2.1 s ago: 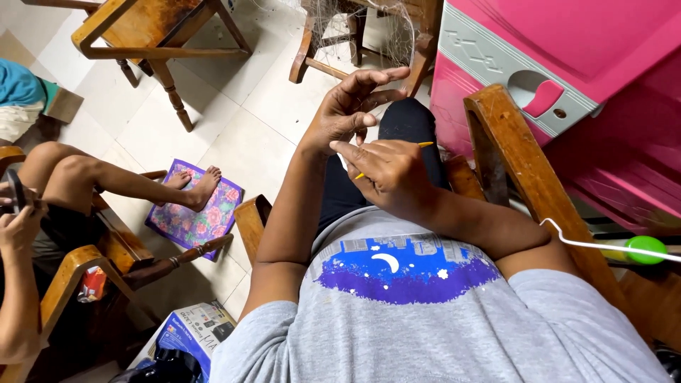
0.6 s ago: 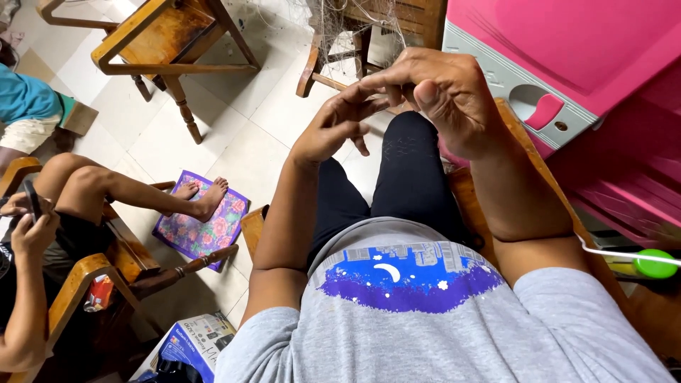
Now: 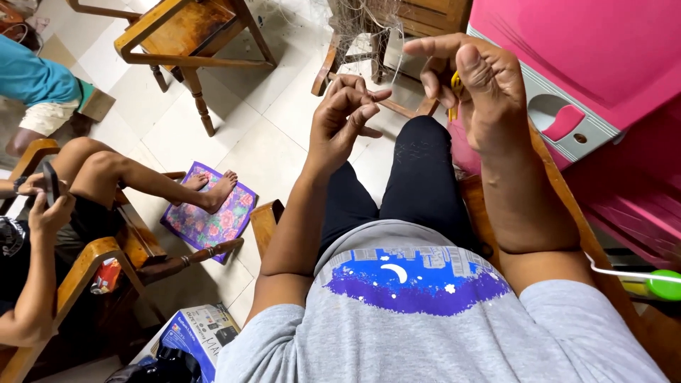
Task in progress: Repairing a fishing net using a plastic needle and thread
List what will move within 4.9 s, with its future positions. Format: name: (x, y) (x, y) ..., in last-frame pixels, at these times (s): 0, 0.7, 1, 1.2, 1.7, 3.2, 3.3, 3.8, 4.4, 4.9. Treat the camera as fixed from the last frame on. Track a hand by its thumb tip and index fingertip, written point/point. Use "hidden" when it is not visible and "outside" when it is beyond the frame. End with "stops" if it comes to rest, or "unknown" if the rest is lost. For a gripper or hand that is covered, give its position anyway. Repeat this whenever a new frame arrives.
yellow plastic netting needle: (456, 83) (425, 102) (434, 85) (462, 80) (527, 64) (395, 93) (393, 92) (387, 96) (384, 101) (412, 95)
translucent nylon fishing net: (367, 23) (349, 26) (358, 30) (356, 31) (347, 32) (353, 44) (353, 42) (345, 42) stops
left hand: (372, 108)/(374, 111) (368, 117)/(374, 117) (389, 116)/(386, 118) (402, 111)/(383, 120) (392, 93)/(378, 109) (366, 95)/(386, 121) (363, 95)/(384, 122) (359, 94)/(376, 123) (367, 98)/(385, 120) (357, 97)/(377, 121)
right hand: (464, 52)/(412, 50) (421, 68)/(378, 60) (439, 62)/(389, 46) (488, 72)/(432, 36) (633, 60)/(504, 40) (397, 79)/(395, 67) (397, 79)/(396, 67) (390, 82)/(388, 70) (387, 85)/(383, 78) (397, 84)/(391, 77)

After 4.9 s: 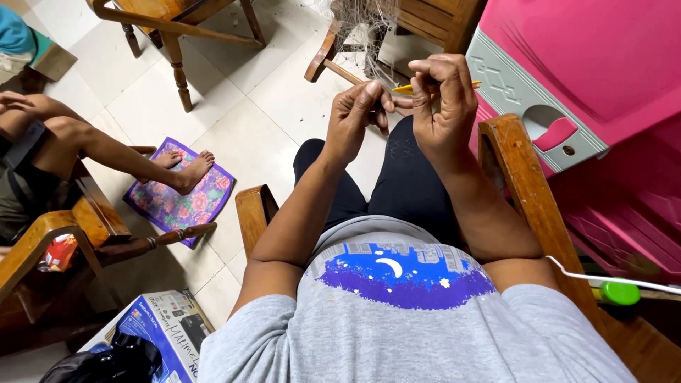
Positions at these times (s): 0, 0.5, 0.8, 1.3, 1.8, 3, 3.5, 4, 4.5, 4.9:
yellow plastic netting needle: (434, 87) (428, 87) (415, 91) (504, 97) (524, 120) (466, 146) (442, 120) (429, 119) (427, 110) (411, 133)
translucent nylon fishing net: (369, 26) (371, 29) (373, 31) (373, 33) (369, 40) (384, 47) (387, 53) (386, 56) (382, 54) (379, 53)
left hand: (374, 84)/(390, 111) (381, 85)/(396, 109) (385, 91)/(403, 94) (386, 89)/(399, 113) (382, 89)/(398, 115) (391, 119)/(397, 126) (383, 118)/(383, 128) (386, 118)/(387, 125) (399, 133)/(402, 141) (382, 118)/(390, 123)
right hand: (421, 75)/(415, 66) (414, 75)/(409, 69) (392, 93)/(387, 83) (512, 91)/(510, 85) (463, 126)/(456, 126) (407, 173)/(387, 158) (419, 107)/(415, 103) (405, 112)/(408, 109) (439, 115)/(446, 117) (429, 161)/(433, 164)

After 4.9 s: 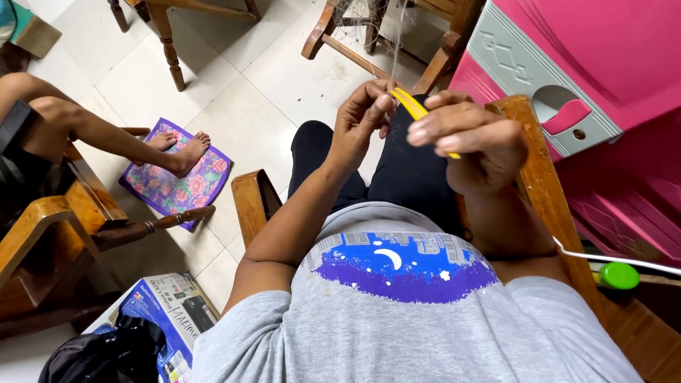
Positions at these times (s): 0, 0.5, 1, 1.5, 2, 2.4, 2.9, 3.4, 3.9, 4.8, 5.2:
yellow plastic netting needle: (419, 114) (513, 91) (568, 54) (464, 70) (431, 103) (429, 99) (429, 88) (437, 87) stops
left hand: (386, 96)/(394, 103) (381, 94)/(391, 87) (397, 86)/(396, 86) (356, 71)/(377, 66) (386, 95)/(382, 71) (389, 93)/(380, 66) (378, 78)/(382, 73) (356, 71)/(359, 74) (362, 74)/(360, 88) (387, 106)/(364, 68) (397, 90)/(399, 66)
right hand: (438, 145)/(441, 148) (500, 82)/(507, 83) (668, 72)/(621, 89) (434, 60)/(431, 57) (400, 75)/(399, 77) (396, 78)/(398, 80) (393, 75)/(397, 77) (401, 71)/(402, 73) stops

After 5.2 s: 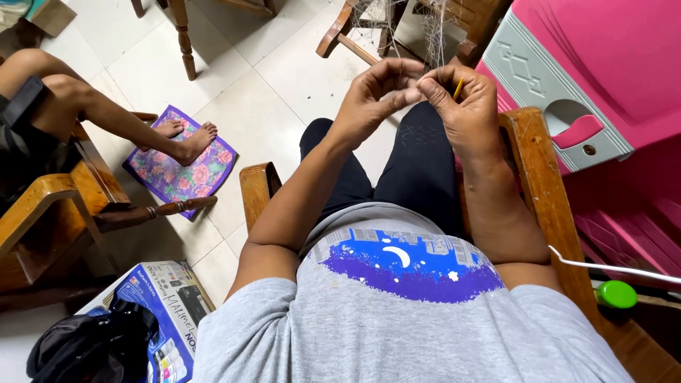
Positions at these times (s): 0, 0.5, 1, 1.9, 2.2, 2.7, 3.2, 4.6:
yellow plastic netting needle: (456, 94) (459, 93) (456, 93) (455, 95) (454, 101) (461, 98) (464, 96) (436, 73)
translucent nylon fishing net: (415, 27) (416, 25) (415, 25) (411, 30) (413, 28) (415, 28) (416, 24) (398, 25)
left hand: (416, 93)/(419, 70) (411, 86)/(397, 83) (404, 87)/(399, 72) (366, 68)/(371, 65) (358, 76)/(359, 77) (379, 89)/(381, 53) (375, 76)/(377, 75) (377, 90)/(383, 93)
right hand: (421, 80)/(422, 81) (422, 79)/(423, 80) (420, 80)/(421, 83) (419, 80)/(419, 80) (422, 76)/(422, 79) (431, 71)/(433, 74) (433, 75)/(436, 76) (460, 67)/(432, 48)

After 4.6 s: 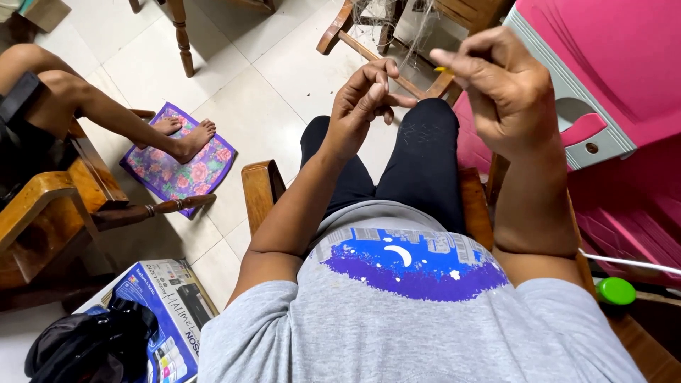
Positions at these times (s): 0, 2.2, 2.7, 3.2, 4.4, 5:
yellow plastic netting needle: (443, 70) hidden hidden hidden (336, 75) (321, 177)
translucent nylon fishing net: (404, 21) (334, 68) (318, 80) (321, 67) (375, 5) (372, 9)
left hand: (382, 87)/(388, 90) (282, 84)/(289, 73) (287, 84)/(291, 76) (280, 77)/(283, 82) (307, 85)/(311, 83) (313, 81)/(320, 83)

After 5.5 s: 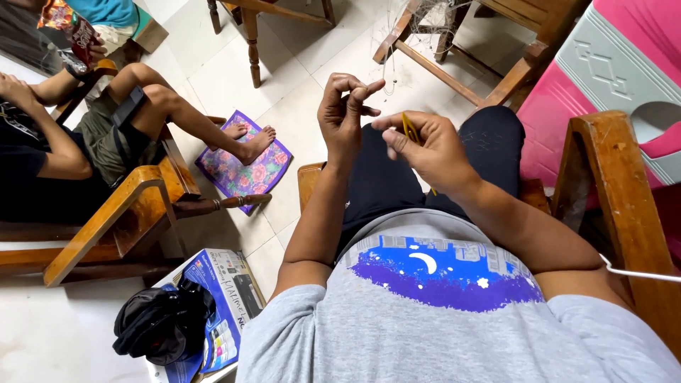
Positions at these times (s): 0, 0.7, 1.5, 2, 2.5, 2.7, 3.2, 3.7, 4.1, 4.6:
yellow plastic netting needle: (413, 138) (418, 137) (415, 141) (399, 115) (405, 116) (407, 118) (419, 156) (421, 120) stops
translucent nylon fishing net: (420, 21) (412, 33) (419, 26) (424, 29) (425, 29) (424, 30) (422, 31) (426, 32) stops
left hand: (358, 87)/(363, 91) (372, 103)/(376, 96) (371, 108)/(378, 89) (370, 104)/(385, 94) (369, 99)/(390, 95) (369, 100)/(388, 97) (362, 121)/(387, 105) (362, 110)/(400, 104) (356, 107)/(402, 107) (353, 105)/(403, 106)
right hand: (385, 128)/(378, 115) (392, 137)/(382, 141) (403, 118)/(387, 113) (401, 110)/(395, 101) (405, 111)/(398, 103) (414, 114)/(408, 108) (426, 123)/(425, 120) (409, 114)/(409, 111) (414, 116)/(417, 116) (414, 112)/(420, 114)

